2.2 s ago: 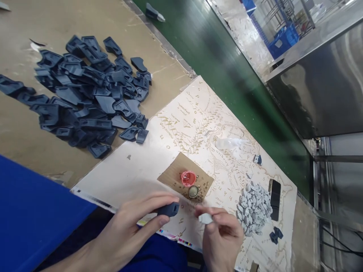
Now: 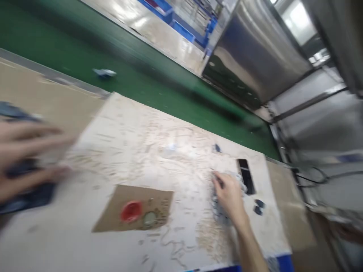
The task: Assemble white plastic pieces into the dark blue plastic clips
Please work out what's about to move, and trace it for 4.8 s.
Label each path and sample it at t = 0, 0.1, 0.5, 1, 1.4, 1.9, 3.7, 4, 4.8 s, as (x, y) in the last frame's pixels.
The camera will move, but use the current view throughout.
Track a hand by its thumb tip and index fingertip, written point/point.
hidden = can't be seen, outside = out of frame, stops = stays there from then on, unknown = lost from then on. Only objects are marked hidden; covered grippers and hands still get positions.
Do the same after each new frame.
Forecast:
dark blue plastic clip: hidden hidden hidden (98, 241) (100, 250) (132, 249) outside stops
white plastic piece: hidden hidden (209, 196) (188, 211) (182, 205) (182, 225) outside stops
dark blue plastic clip: hidden hidden hidden hidden hidden hidden (57, 176) (81, 173) (70, 270)
white plastic piece: hidden hidden hidden hidden hidden hidden hidden (207, 190) (175, 210)
right hand: (218, 178)/(215, 177) (219, 179)/(216, 176) (195, 214)/(199, 204) (149, 232)/(157, 224) (151, 219)/(138, 220) (115, 255)/(121, 243) (220, 177)/(224, 172) (191, 201)/(198, 193) (158, 219)/(140, 218)

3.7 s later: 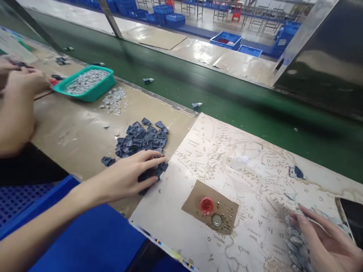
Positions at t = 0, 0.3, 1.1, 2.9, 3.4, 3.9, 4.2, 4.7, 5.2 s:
dark blue plastic clip: (161, 167) (170, 168) (163, 236) (189, 108) stops
white plastic piece: hidden (271, 226) (229, 230) (186, 102) stops
dark blue plastic clip: hidden hidden hidden hidden hidden (164, 211) (154, 231) (151, 223) (192, 242)
white plastic piece: hidden hidden hidden hidden (286, 229) (251, 235) (225, 230) (213, 223) (222, 242)
left hand: (163, 171)/(170, 158) (167, 170)/(173, 167) (165, 236)/(174, 218) unknown
right hand: (302, 216)/(308, 211) (260, 230)/(267, 224) (221, 231)/(209, 222) (293, 204)/(293, 201) (294, 235)/(283, 222) (245, 233)/(251, 223) (223, 230)/(223, 226) (219, 232)/(208, 224) (223, 243)/(224, 237)

